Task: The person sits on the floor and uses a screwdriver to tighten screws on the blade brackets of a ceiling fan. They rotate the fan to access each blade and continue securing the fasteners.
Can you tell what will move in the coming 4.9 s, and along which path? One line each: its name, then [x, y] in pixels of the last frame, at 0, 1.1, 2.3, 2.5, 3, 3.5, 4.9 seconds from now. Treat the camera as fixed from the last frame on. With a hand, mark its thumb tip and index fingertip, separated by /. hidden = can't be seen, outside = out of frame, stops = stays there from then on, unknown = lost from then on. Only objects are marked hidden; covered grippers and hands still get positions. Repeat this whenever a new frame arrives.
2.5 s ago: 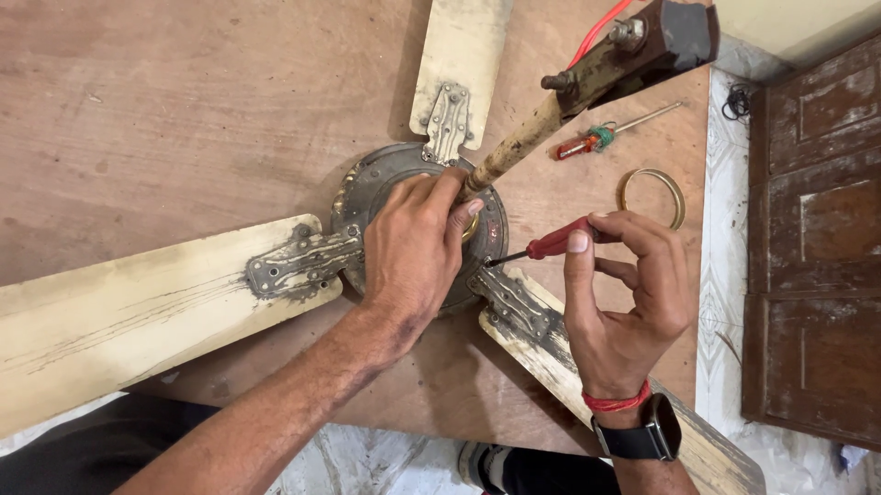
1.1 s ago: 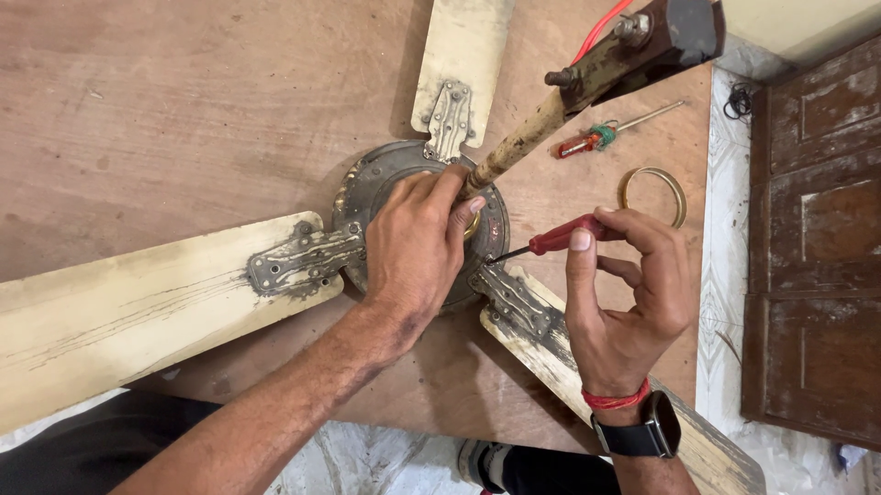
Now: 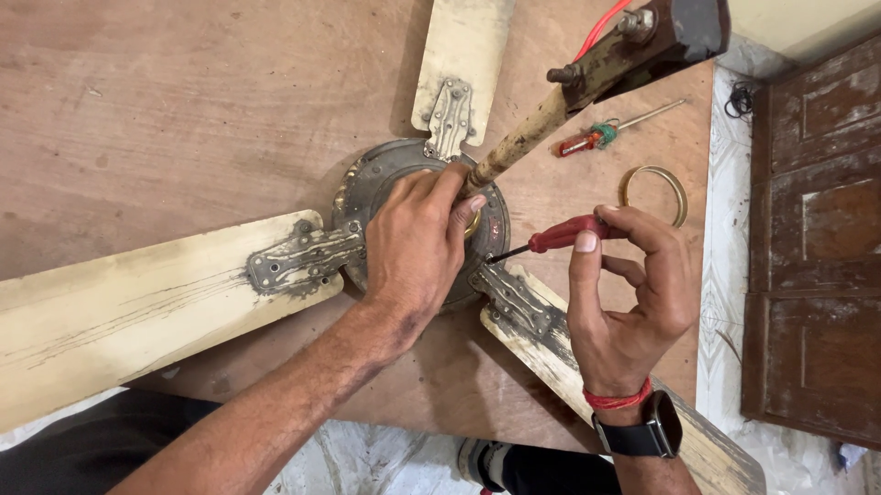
left hand: [481, 200]/[462, 173] [480, 200]/[461, 173] [480, 200]/[462, 172] [480, 200]/[462, 173] [480, 201]/[462, 172] [480, 207]/[462, 172] [485, 350]/[484, 284]

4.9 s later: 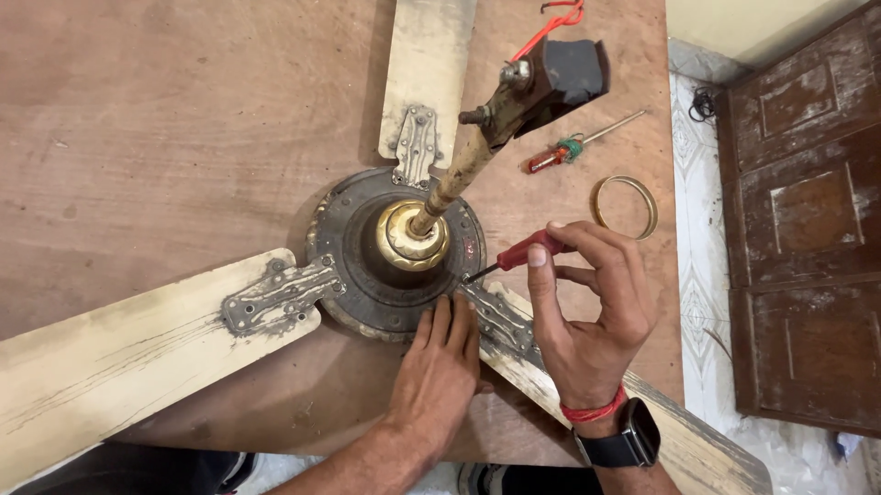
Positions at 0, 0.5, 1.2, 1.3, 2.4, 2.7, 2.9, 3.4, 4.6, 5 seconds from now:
left hand: [470, 374]/[464, 310] [447, 369]/[462, 314] [458, 363]/[467, 313] [457, 364]/[468, 312] [458, 360]/[468, 305] [465, 362]/[468, 303] [459, 358]/[470, 302] stops

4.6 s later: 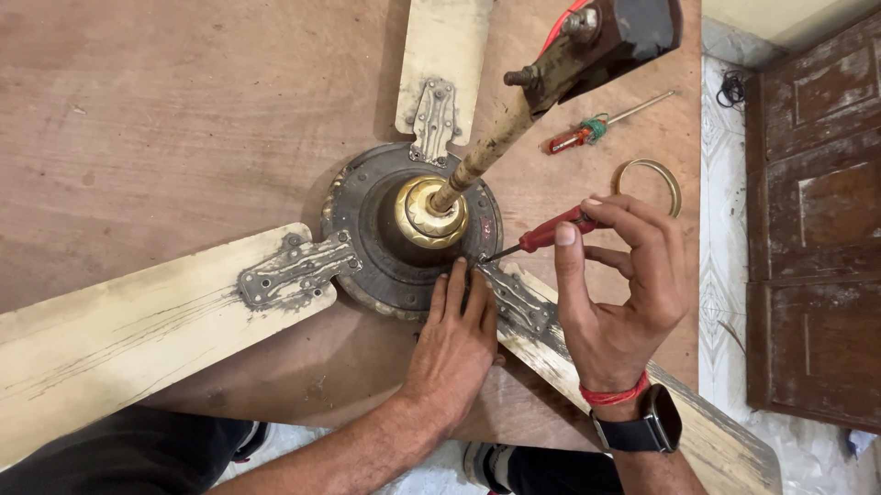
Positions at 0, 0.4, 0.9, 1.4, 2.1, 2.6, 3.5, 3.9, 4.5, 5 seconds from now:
red-handled screwdriver: [538, 237] [538, 237] [542, 236] [542, 233] [543, 230] [546, 236] [566, 259] [565, 268] [556, 270] [555, 266]
small metal screw: [482, 261] [482, 261] [482, 262] [483, 260] [485, 259] [487, 264] [520, 306] [519, 323] [506, 321] [503, 319]
left hand: [467, 347]/[481, 294] [468, 347]/[482, 294] [469, 349]/[482, 295] [467, 351]/[481, 299] [472, 347]/[484, 295] [482, 353]/[483, 293] [474, 373]/[474, 286] [454, 328]/[424, 237] [426, 312]/[389, 245] [432, 264]/[391, 201]
right hand: [570, 224]/[591, 208] [571, 227]/[588, 209] [574, 224]/[595, 203] [577, 222]/[604, 195] [576, 223]/[604, 197] [575, 224]/[598, 199] [589, 231]/[607, 207] [580, 247]/[599, 223] [576, 251]/[600, 224] [582, 242]/[604, 216]

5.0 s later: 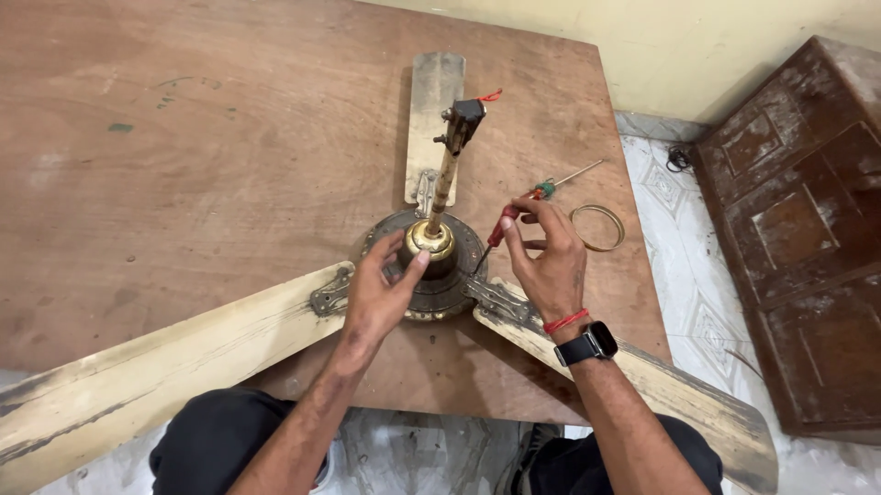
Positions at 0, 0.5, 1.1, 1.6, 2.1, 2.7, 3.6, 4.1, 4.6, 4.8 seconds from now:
left hand: [427, 255]/[401, 229] [439, 227]/[424, 215] [470, 316]/[467, 284] [486, 317]/[488, 279] [488, 314]/[488, 271] stops

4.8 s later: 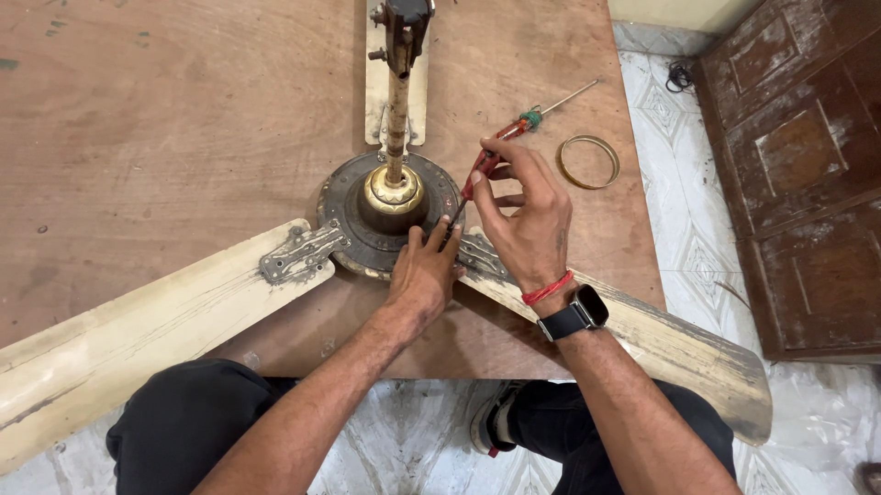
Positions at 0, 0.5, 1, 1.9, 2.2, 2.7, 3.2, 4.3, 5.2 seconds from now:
red-handled screwdriver: [469, 188] [475, 184] [485, 181] [480, 187] [477, 187] [461, 199] [461, 202] [459, 203] [454, 206]
left hand: [462, 274]/[457, 227] [459, 268]/[456, 226] [439, 271]/[439, 253] [408, 322]/[419, 315] [410, 311]/[419, 306] [417, 290]/[427, 253] [420, 292]/[432, 241] stops
right hand: [478, 174]/[485, 140] [486, 168]/[495, 136] [494, 165]/[501, 134] [485, 175]/[492, 143] [484, 176]/[492, 142] [471, 187]/[479, 155] [475, 191]/[474, 158] [476, 192]/[463, 159] [460, 196]/[459, 166]

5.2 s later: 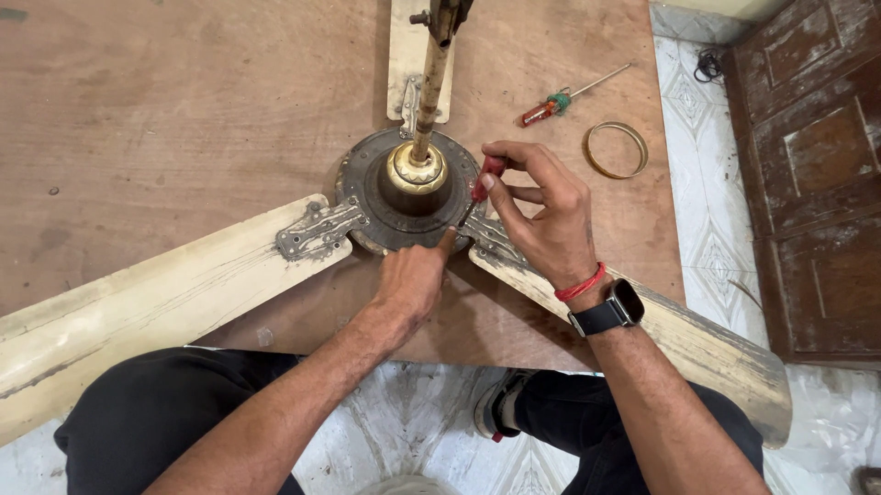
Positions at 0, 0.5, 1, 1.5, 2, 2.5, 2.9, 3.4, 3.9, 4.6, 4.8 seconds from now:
left hand: [431, 273]/[446, 224] [434, 275]/[446, 225] [433, 234]/[416, 207] [431, 202]/[420, 138] stops
right hand: [487, 178]/[488, 145] [486, 178]/[487, 147] [484, 176]/[495, 153] [480, 183]/[491, 161] [494, 191]/[499, 174] [487, 193]/[489, 172] [492, 184]/[494, 154] [494, 188]/[489, 157] [496, 186]/[502, 152] [489, 185]/[491, 154] [491, 185]/[490, 152]

